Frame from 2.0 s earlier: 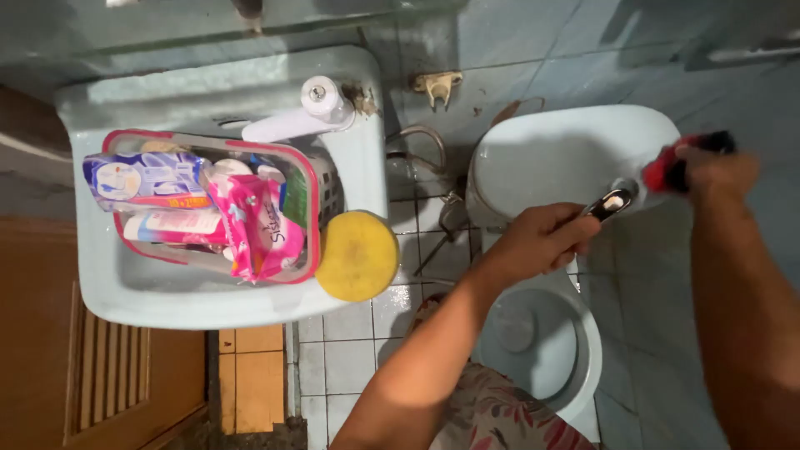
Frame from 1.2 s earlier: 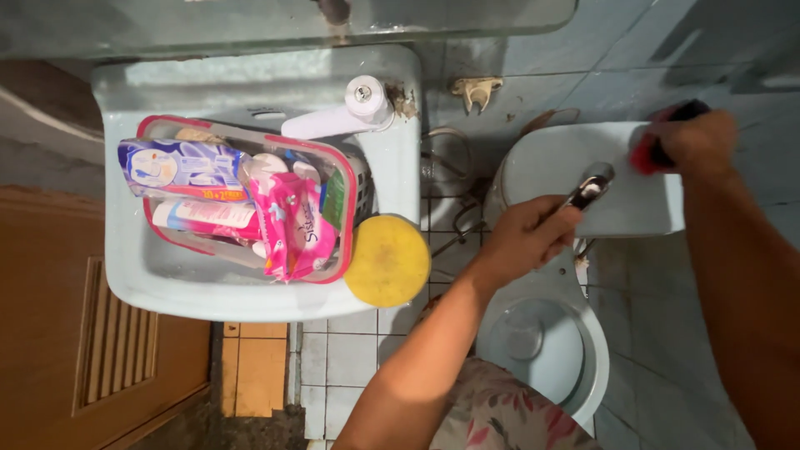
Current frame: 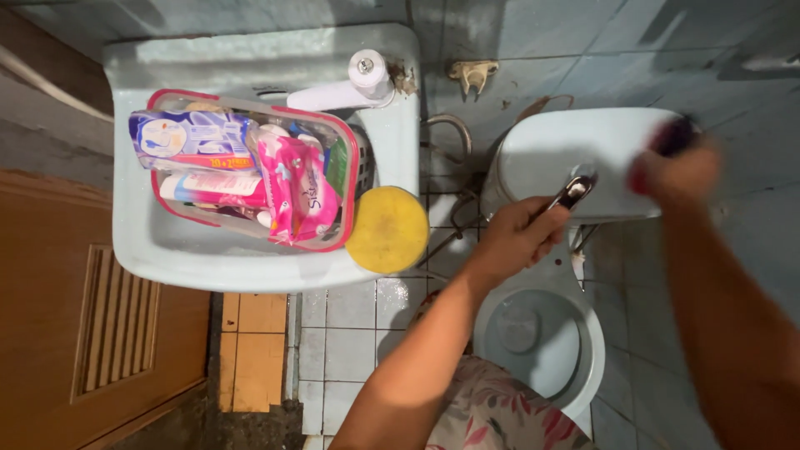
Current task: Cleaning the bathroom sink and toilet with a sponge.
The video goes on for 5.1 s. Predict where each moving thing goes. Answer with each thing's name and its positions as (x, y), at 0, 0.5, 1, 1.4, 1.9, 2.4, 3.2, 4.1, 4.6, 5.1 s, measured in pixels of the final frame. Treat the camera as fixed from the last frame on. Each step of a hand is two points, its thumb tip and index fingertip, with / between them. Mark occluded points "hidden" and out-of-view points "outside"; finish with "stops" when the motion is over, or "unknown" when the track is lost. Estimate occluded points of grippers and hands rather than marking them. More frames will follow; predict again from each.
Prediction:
chrome bidet sprayer: (575, 190) (581, 186) (573, 182) (584, 187) (613, 188) (587, 166) (572, 166) (598, 182) (625, 150) (657, 148)
red and black scrub brush: (662, 150) (671, 151) (527, 146) (653, 225) (697, 215) (565, 124) (614, 194) (673, 170) (638, 177) (570, 142)
left hand: (563, 211)/(563, 229) (565, 208)/(573, 217) (559, 205)/(555, 228) (569, 208)/(575, 220) (597, 207)/(600, 221) (574, 191)/(569, 208) (561, 190)/(556, 211) (580, 202)/(581, 218) (612, 168)/(602, 193) (641, 169)/(624, 195)
right hand: (642, 157)/(670, 143) (657, 158)/(680, 145) (541, 145)/(561, 145) (626, 238)/(678, 231) (675, 221)/(697, 217) (598, 121)/(611, 133) (595, 212)/(627, 200) (651, 178)/(690, 173) (639, 185)/(680, 176) (621, 167)/(605, 157)

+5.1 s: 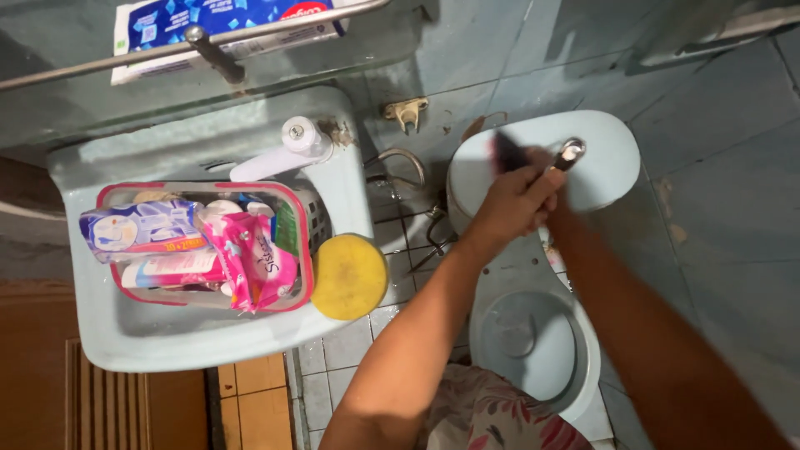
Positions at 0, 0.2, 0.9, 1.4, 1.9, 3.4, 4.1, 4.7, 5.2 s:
chrome bidet sprayer: (568, 154) (558, 154) (614, 185) (763, 158) (720, 149) (416, 222) (355, 250) (361, 243) (457, 196)
red and black scrub brush: (506, 153) (530, 163) (626, 205) outside (794, 26) hidden hidden hidden hidden
round yellow sponge: (349, 276) (349, 276) (349, 276) (349, 276) (349, 276) (349, 276) (349, 276) (338, 221) (583, 195)
left hand: (559, 175)/(552, 199) (548, 175)/(542, 199) (601, 204)/(590, 225) (740, 180)/(736, 187) (708, 166)/(704, 180) (425, 250)/(428, 231) (367, 273)/(374, 257) (369, 276)/(374, 251) (459, 221)/(465, 226)
right hand: (556, 168)/(541, 160) (530, 209)/(540, 194) (620, 209)/(656, 206) outside outside (429, 174)/(422, 172) (359, 224)/(350, 207) (368, 198)/(362, 190) (605, 186)/(589, 171)

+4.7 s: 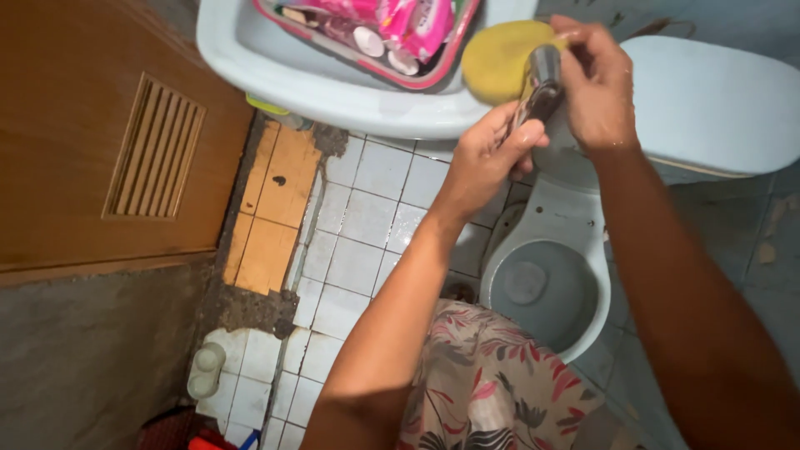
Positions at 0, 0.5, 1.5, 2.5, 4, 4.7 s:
chrome bidet sprayer: (542, 87) (681, 92) (689, 80) (722, 85) (742, 72) (718, 90)
round yellow sponge: (508, 61) (790, 178) outside (629, 120) hidden (757, 179)
left hand: (534, 127)/(541, 109) (665, 120)/(652, 136) (686, 104)/(662, 124) (711, 107)/(687, 129) (727, 95)/(704, 117) (707, 114)/(688, 124)
right hand: (559, 50)/(558, 37) outside outside (605, 150)/(611, 138) (601, 177)/(602, 160) (711, 197)/(723, 177)

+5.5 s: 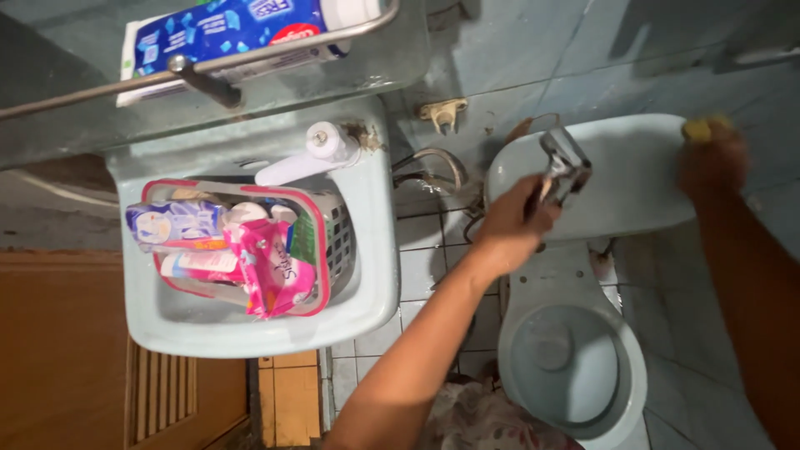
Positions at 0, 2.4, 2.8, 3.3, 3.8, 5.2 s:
chrome bidet sprayer: (564, 166) hidden (533, 136) hidden hidden (461, 95)
round yellow sponge: (706, 130) (594, 232) (594, 231) (590, 228) (620, 216) (645, 198)
left hand: (557, 211)/(551, 186) (482, 94)/(476, 101) (519, 134)/(517, 129) unknown
right hand: (684, 147)/(693, 133) (598, 221)/(593, 211) (602, 225)/(596, 211) (597, 227)/(591, 211) (624, 221)/(623, 209) (626, 199)/(637, 183)

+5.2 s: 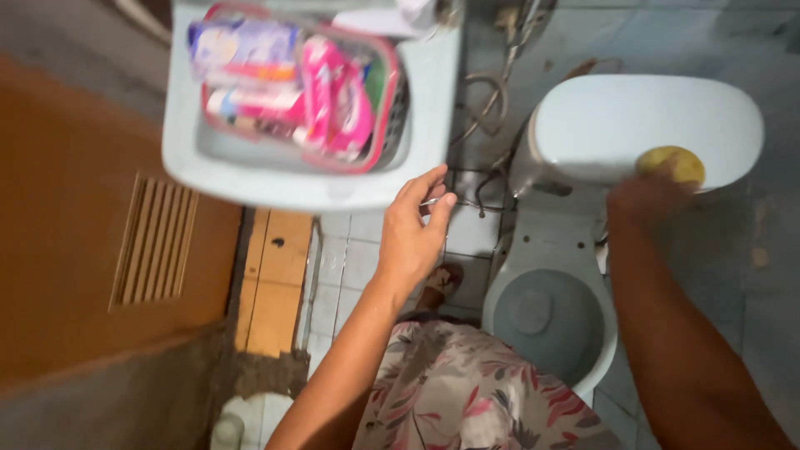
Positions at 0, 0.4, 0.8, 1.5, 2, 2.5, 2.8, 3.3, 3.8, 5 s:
round yellow sponge: (670, 169) (608, 120) (590, 160) (439, 155) (435, 155) (432, 154) (431, 150) (465, 153) (605, 210) outside
pink-rimmed basket of toiletries: (301, 90) (301, 90) (301, 90) (336, 76) (353, 78) (368, 65) (366, 65) (367, 65) (486, 91) (734, 106)
left hand: (451, 198)/(445, 166) (422, 226)/(415, 199) (350, 215)/(342, 190) (274, 30)/(223, 28) (290, 44)/(280, 55) (293, 52)/(274, 54) (284, 54)/(268, 50) (255, 58)/(234, 54) (356, 74)/(324, 66) (706, 84)/(647, 44)
right hand: (651, 166)/(667, 152) (601, 160)/(607, 150) (602, 151)/(600, 151) (412, 113)/(444, 118) (416, 106)/(443, 104) (421, 102)/(441, 85) (430, 98)/(446, 81) (457, 90)/(471, 77) (605, 145)/(618, 124) outside

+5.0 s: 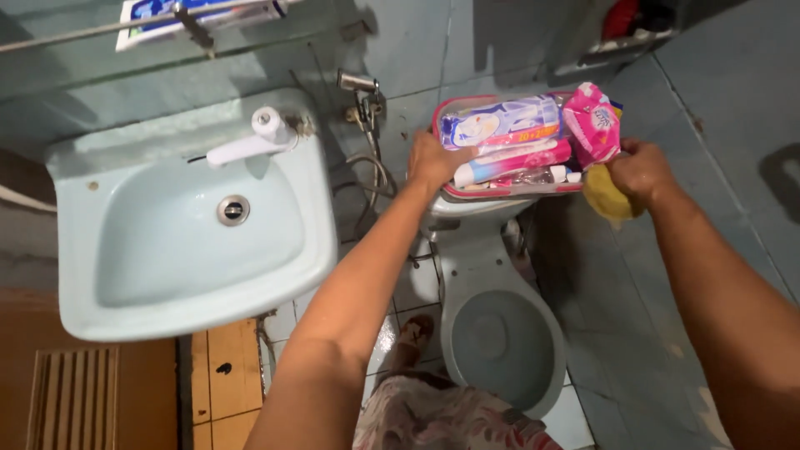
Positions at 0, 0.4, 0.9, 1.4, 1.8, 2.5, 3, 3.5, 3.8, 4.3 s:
round yellow sponge: (611, 193) (600, 178) (596, 166) (590, 164) (588, 169) (483, 227) (244, 237) (209, 326) (104, 367) (64, 336)
pink-rimmed basket of toiletries: (526, 145) (523, 138) (519, 144) (519, 134) (521, 126) (480, 93) (480, 93) (480, 93) hidden hidden
left hand: (476, 151)/(427, 133) (482, 144)/(433, 128) (477, 147)/(439, 134) (447, 140)/(433, 134) (457, 147)/(429, 140) (336, 270)/(342, 260) (219, 321)/(191, 300) (133, 350)/(95, 347) (67, 366)/(73, 357) (76, 361)/(77, 345)
right hand: (603, 156)/(610, 149) (594, 140)/(605, 136) (602, 130)/(609, 130) (604, 130)/(602, 145) (623, 129)/(607, 148) (490, 223)/(480, 215) (270, 249)/(235, 227) (225, 346)/(190, 326) (119, 383)/(77, 372) (84, 334)/(50, 323)

